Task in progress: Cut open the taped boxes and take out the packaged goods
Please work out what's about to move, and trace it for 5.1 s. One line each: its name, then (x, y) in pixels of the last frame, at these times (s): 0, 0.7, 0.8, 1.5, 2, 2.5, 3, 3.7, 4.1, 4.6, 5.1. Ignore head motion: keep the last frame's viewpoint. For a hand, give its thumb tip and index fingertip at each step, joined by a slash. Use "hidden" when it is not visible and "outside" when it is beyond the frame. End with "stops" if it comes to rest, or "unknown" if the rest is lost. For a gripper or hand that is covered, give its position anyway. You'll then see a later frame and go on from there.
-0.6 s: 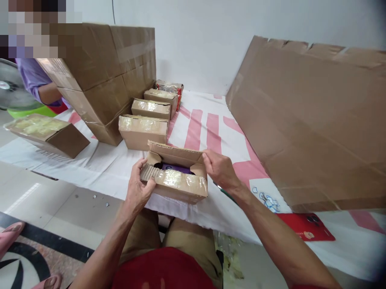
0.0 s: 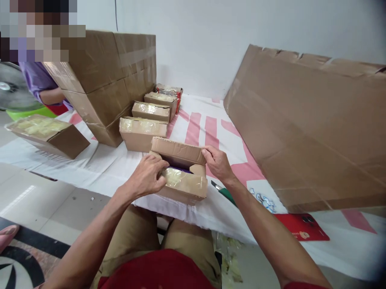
small cardboard box with torn flap: (179, 174) (183, 178) (183, 179) (184, 180) (180, 181) (181, 161) (179, 154) stops
purple tissue pack: (180, 169) (180, 169) (180, 169) (177, 176) (188, 163) (227, 165) (187, 150) hidden hidden (106, 135) hidden
left hand: (159, 176)/(170, 168) (167, 196)/(175, 199) (168, 198)/(175, 201) (151, 192)/(156, 190) (163, 186)/(149, 163) (170, 165)/(162, 152) (174, 164)/(157, 134) (153, 107)/(137, 79) (108, 99)/(84, 59) (115, 149)/(111, 137) (106, 123)/(89, 96)
right hand: (202, 149)/(198, 152) (183, 184)/(176, 171) (183, 184)/(176, 170) (183, 171)/(179, 175) (199, 151)/(197, 153) (255, 158)/(248, 155) (236, 174)/(253, 131) (203, 123)/(220, 84) (172, 122)/(184, 69) (145, 154)/(145, 136) (139, 145)/(158, 104)

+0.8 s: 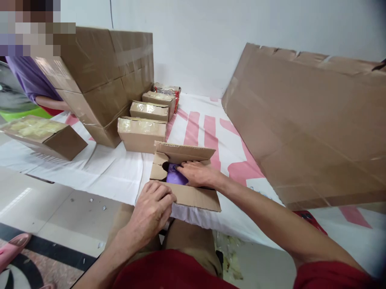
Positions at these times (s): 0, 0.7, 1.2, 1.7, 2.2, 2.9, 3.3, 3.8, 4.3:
small cardboard box with torn flap: (184, 180) (185, 181) (181, 182) (182, 161) (182, 156) stops
purple tissue pack: (176, 176) (179, 176) (187, 162) (224, 162) (185, 146) (174, 83) (127, 59) (125, 143) (130, 96)
left hand: (169, 199)/(177, 202) (152, 193)/(156, 191) (164, 186)/(150, 164) (171, 165)/(162, 153) (175, 165)/(157, 135) (155, 107)/(137, 78) (108, 100)/(81, 58) (115, 151)/(110, 138) (105, 124)/(86, 96)
right hand: (184, 185)/(177, 171) (184, 171)/(180, 176) (200, 151)/(197, 153) (259, 158)/(252, 155) (240, 175)/(257, 131) (206, 124)/(224, 83) (174, 122)/(187, 67) (145, 155)/(145, 137) (140, 146)/(159, 104)

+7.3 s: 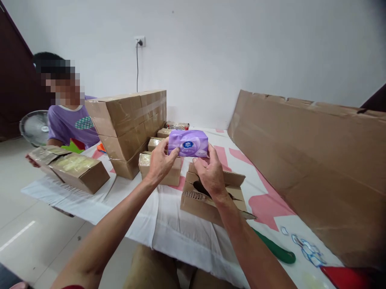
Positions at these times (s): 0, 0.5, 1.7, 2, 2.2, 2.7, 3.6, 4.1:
purple tissue pack: (188, 143) (153, 192) (156, 185) (155, 183) (156, 184) (154, 182) (152, 172) (156, 172)
small cardboard box with slit tape: (160, 169) (160, 169) (160, 169) (160, 169) (160, 169) (159, 161) (159, 155) (159, 155)
left hand: (178, 148)/(178, 140) (142, 206)/(139, 194) (159, 207)/(157, 193) (157, 203)/(154, 190) (156, 203)/(155, 190) (157, 202)/(156, 189) (155, 187)/(152, 176) (161, 174)/(152, 165)
right hand: (195, 158)/(203, 138) (170, 218)/(174, 194) (165, 213)/(166, 195) (163, 210)/(162, 193) (164, 208)/(167, 189) (169, 178)/(177, 171) (161, 203)/(165, 189) (169, 220)/(164, 209)

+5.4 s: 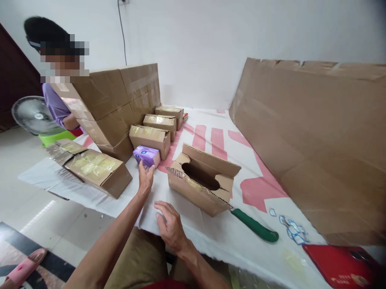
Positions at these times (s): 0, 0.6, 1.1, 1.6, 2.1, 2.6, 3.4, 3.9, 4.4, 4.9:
small cardboard box with torn flap: (201, 181) (202, 181) (179, 194) (186, 196) (179, 195) (171, 191) (152, 168) (148, 163) (149, 152) (149, 141)
purple tissue pack: (147, 157) (144, 157) (144, 157) (148, 155) (148, 154) (150, 132) stops
left hand: (154, 168)/(146, 159) (179, 181)/(175, 165) (138, 193)/(143, 185) (153, 161)/(151, 164) (145, 160)/(140, 157) (136, 161)/(127, 159) (141, 192)/(129, 181) (151, 183)/(137, 173) unknown
right hand: (161, 214)/(153, 207) (215, 203)/(236, 169) (193, 212)/(208, 175) (200, 214)/(217, 181) (195, 206)/(210, 177) (188, 204)/(204, 172) (164, 171)/(174, 147) (157, 169)/(168, 146) (156, 158)/(166, 140) (156, 144)/(163, 131)

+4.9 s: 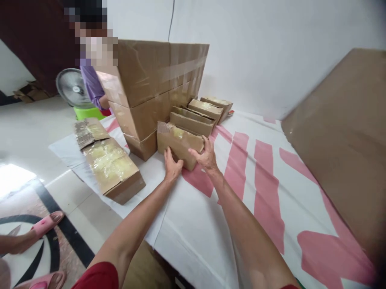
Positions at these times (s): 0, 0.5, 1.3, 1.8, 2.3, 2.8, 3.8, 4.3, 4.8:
small cardboard box with torn flap: (180, 143) (173, 154) (176, 157) (177, 155) (177, 151) (176, 147) stops
small cardboard box with yellow tape: (115, 170) (115, 170) (115, 170) (115, 170) (115, 170) (115, 170) (115, 170) (109, 166) (167, 203)
left hand: (182, 162)/(169, 147) (136, 193)/(129, 174) unknown
right hand: (187, 150)/(200, 135) (153, 175)/(163, 155) (179, 181)/(196, 156) (188, 175)/(200, 148) (202, 146)/(197, 140) (190, 142)/(188, 139) (197, 167)/(200, 159) (101, 190)/(120, 159) (197, 232)/(179, 191)

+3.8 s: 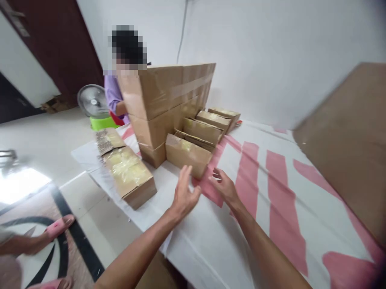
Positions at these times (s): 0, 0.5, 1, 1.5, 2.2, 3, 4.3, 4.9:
green-handled knife: outside outside outside outside (306, 282) (228, 223) (342, 280) outside
small cardboard box with yellow tape: (131, 176) (124, 173) (179, 210) (213, 226) (218, 227) (215, 226) (217, 230) (217, 241)
left hand: (193, 190)/(192, 171) (104, 190)/(108, 181) (141, 202)/(131, 186) (187, 218)/(178, 193) (187, 215)/(189, 199) (184, 218)/(189, 198) (186, 216)/(183, 190) (182, 238)/(178, 229)
right hand: (206, 176)/(208, 168) (117, 196)/(134, 167) (210, 241)/(191, 199) outside/(304, 281) outside/(294, 268) (237, 229)/(238, 231) (339, 288)/(317, 268) outside

